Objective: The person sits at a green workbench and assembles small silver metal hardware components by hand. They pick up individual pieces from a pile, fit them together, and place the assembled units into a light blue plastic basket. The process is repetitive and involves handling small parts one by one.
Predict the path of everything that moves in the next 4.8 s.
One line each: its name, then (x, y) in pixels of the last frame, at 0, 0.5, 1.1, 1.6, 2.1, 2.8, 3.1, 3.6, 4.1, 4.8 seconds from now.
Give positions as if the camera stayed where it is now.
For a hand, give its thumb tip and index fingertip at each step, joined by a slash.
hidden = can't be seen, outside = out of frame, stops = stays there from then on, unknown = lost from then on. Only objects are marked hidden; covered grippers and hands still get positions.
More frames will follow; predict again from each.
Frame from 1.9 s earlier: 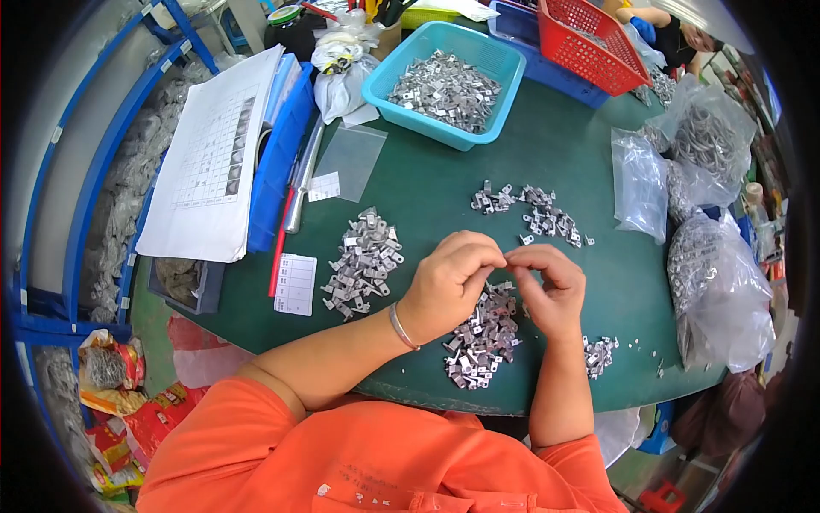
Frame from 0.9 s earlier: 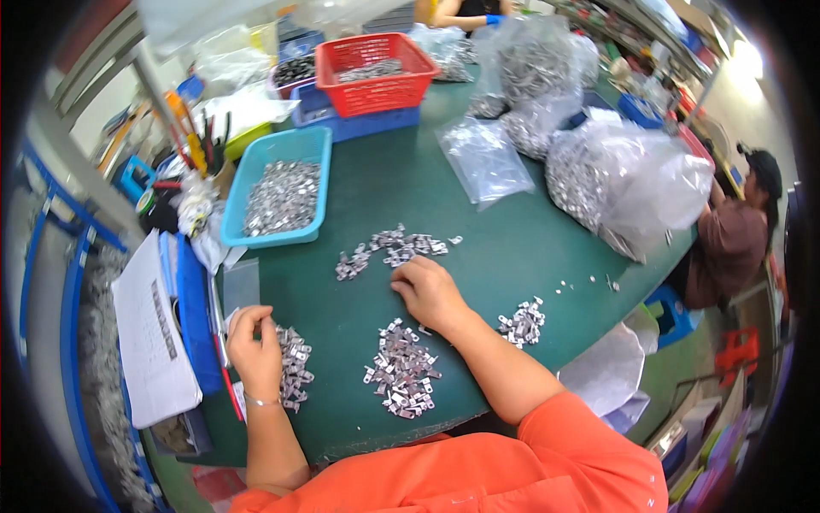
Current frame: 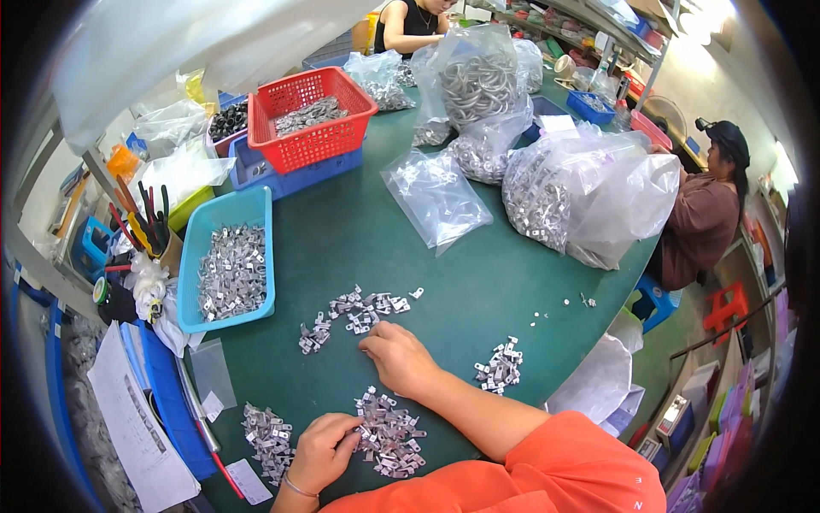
small silver metal bracket: hidden hidden hidden hidden (346, 364) (332, 409) (329, 412) hidden hidden hidden
small silver metal bracket: hidden hidden hidden hidden hidden hidden hidden hidden (374, 326) (354, 383)
left hand: (357, 434)/(359, 421) (360, 432)/(361, 421) (358, 430)/(360, 417) (360, 432)/(361, 417) (353, 420)/(352, 412) (333, 406)/(333, 395) (338, 410)/(329, 401) (247, 412)/(247, 408) (262, 392)/(260, 385) (355, 392)/(352, 380)
right hand: (372, 351)/(364, 346) (371, 348)/(366, 343) (370, 349)/(370, 343) (372, 350)/(370, 347) (359, 361)/(357, 355) (351, 396)/(344, 387) (352, 399)/(348, 398) (309, 331)/(299, 325) (389, 331)/(377, 325) (370, 381)/(365, 377)

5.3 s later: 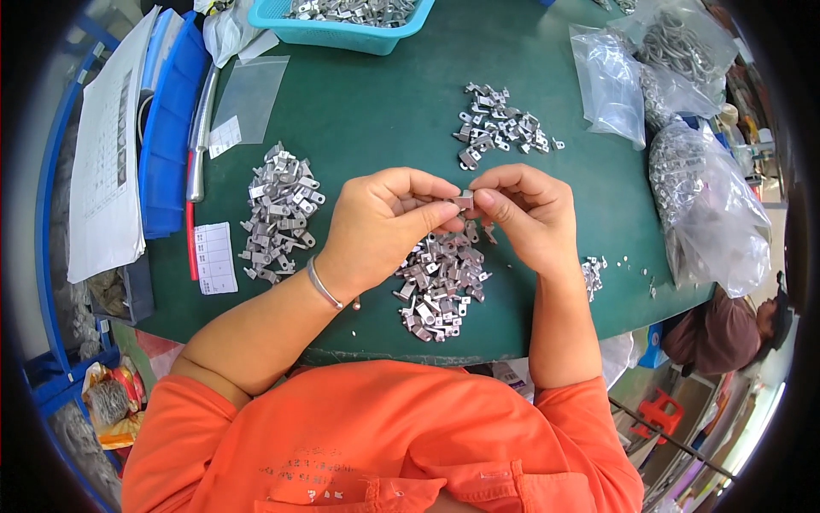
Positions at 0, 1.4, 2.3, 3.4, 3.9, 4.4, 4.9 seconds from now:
small silver metal bracket: hidden (469, 160) (465, 189) hidden hidden hidden hidden
left hand: (451, 206)/(453, 192) (417, 217)/(443, 216) (443, 192)/(450, 183) (455, 203)/(460, 200) (449, 203)/(457, 197) (430, 184)/(437, 176) (450, 194)/(455, 182)
right hand: (479, 194)/(472, 187) (478, 164)/(481, 157) (479, 192)/(472, 181) (476, 184)/(470, 169) (489, 187)/(469, 175) (489, 179)/(481, 170) (482, 175)/(481, 165)

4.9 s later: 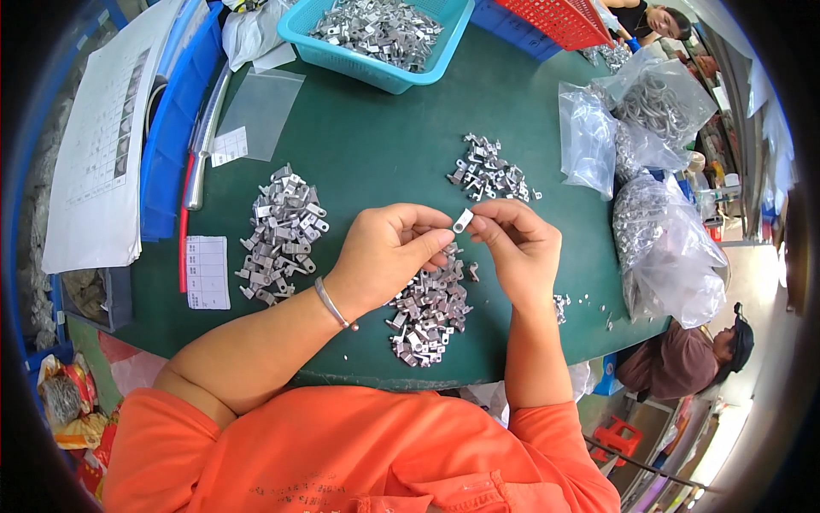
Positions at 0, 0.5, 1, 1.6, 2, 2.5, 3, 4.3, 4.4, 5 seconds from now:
small silver metal bracket: hidden (448, 284) (472, 216) (469, 236) hidden hidden hidden hidden hidden hidden
small silver metal bracket: hidden hidden hidden hidden (458, 175) (459, 226) (433, 230) hidden hidden hidden
left hand: (445, 235)/(448, 224) (438, 237)/(439, 231) (444, 240)/(446, 225) (446, 244)/(449, 238) (435, 237)/(438, 228) (442, 219)/(445, 224) (438, 239)/(445, 224) (426, 242)/(438, 232) (426, 241)/(439, 231) (442, 234)/(444, 212)
right hand: (473, 220)/(475, 211) (471, 282)/(471, 282) (481, 212)/(474, 210) (475, 244)/(476, 237) (467, 180)/(464, 167) (452, 236)/(483, 201) (463, 247)/(465, 240) (478, 219)/(476, 213) (483, 203)/(482, 197) (460, 228)/(473, 224)

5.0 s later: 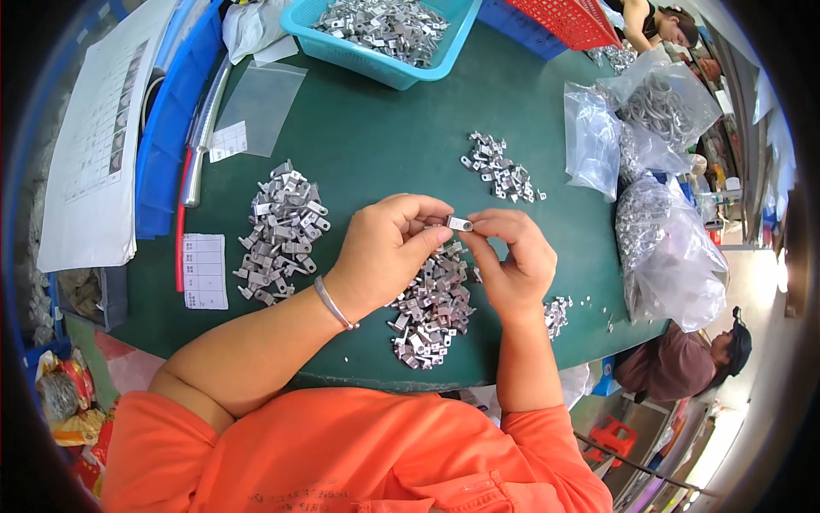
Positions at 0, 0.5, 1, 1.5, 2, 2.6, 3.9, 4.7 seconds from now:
small silver metal bracket: hidden hidden (469, 187) (465, 254) (302, 186) hidden hidden hidden
small silver metal bracket: hidden hidden hidden hidden (496, 175) (488, 246) hidden hidden
left hand: (445, 234)/(448, 211) (432, 233)/(443, 216) (265, 199)/(267, 189) (447, 273)/(449, 242) (288, 209)/(301, 184) (470, 257)/(471, 247) (465, 247)/(473, 235) (295, 187)/(297, 181)
right hand: (464, 228)/(478, 225) (464, 231)/(469, 221) (485, 177)/(478, 180) (479, 261)/(483, 254) (499, 192)/(498, 189) (496, 249)/(486, 234) (497, 239)/(473, 232) (480, 186)/(470, 167)

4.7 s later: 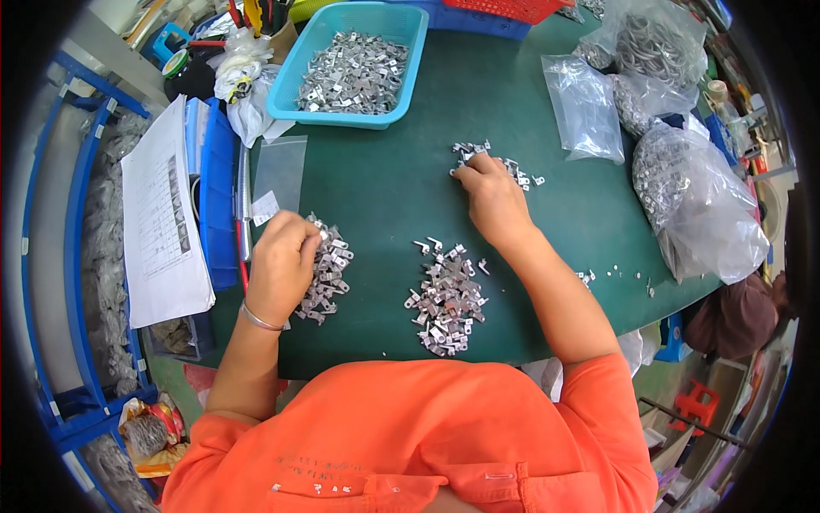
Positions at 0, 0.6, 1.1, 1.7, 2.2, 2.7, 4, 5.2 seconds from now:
small silver metal bracket: (455, 171) (462, 235) (448, 252) hidden hidden hidden hidden hidden
small silver metal bracket: hidden hidden hidden hidden (460, 207) (455, 243) hidden hidden
left hand: (317, 234)/(317, 230) (442, 253)/(447, 238) (438, 261)/(439, 253) (415, 265)/(414, 260) (432, 253)/(432, 243) (446, 255)/(449, 243) (431, 259)/(432, 253) (446, 262)/(449, 255)
right hand: (476, 188)/(461, 175) (478, 234)/(458, 230) (459, 261)/(458, 260) (478, 171)/(471, 163) (470, 206)/(460, 212) (467, 246)/(466, 238) (451, 275)/(452, 262) (472, 262)/(469, 254)

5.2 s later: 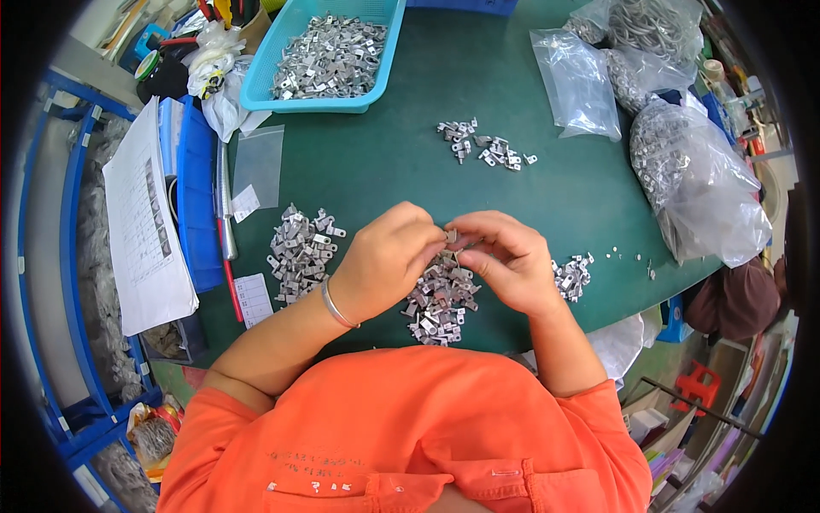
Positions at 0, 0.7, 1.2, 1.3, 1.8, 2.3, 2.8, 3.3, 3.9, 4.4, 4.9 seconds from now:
small silver metal bracket: hidden (443, 193) (439, 229) (428, 225) hidden hidden hidden hidden hidden hidden hidden
small silver metal bracket: hidden hidden hidden hidden (467, 167) (460, 224) hidden hidden hidden hidden hidden
small silver metal bracket: hidden hidden hidden hidden hidden hidden hidden hidden (446, 145) (436, 221) (443, 231)
left hand: (435, 249)/(438, 242) (428, 233)/(429, 222) (434, 234)/(435, 223) (426, 233)/(427, 221) (429, 236)/(431, 230) (444, 235)/(445, 226) (297, 229)/(297, 223) (382, 217)/(387, 203) (409, 231)/(412, 221) (423, 234)/(427, 207) (433, 251)/(437, 227)
right hand: (463, 249)/(460, 241) (458, 197)/(454, 190) (463, 242)/(457, 239) (471, 222)/(463, 217) (469, 171)/(466, 156) (469, 227)/(468, 219) (465, 135)/(462, 129) (398, 47)/(397, 37) (457, 152)/(448, 137) (448, 222)/(441, 202) (457, 239)/(455, 230)

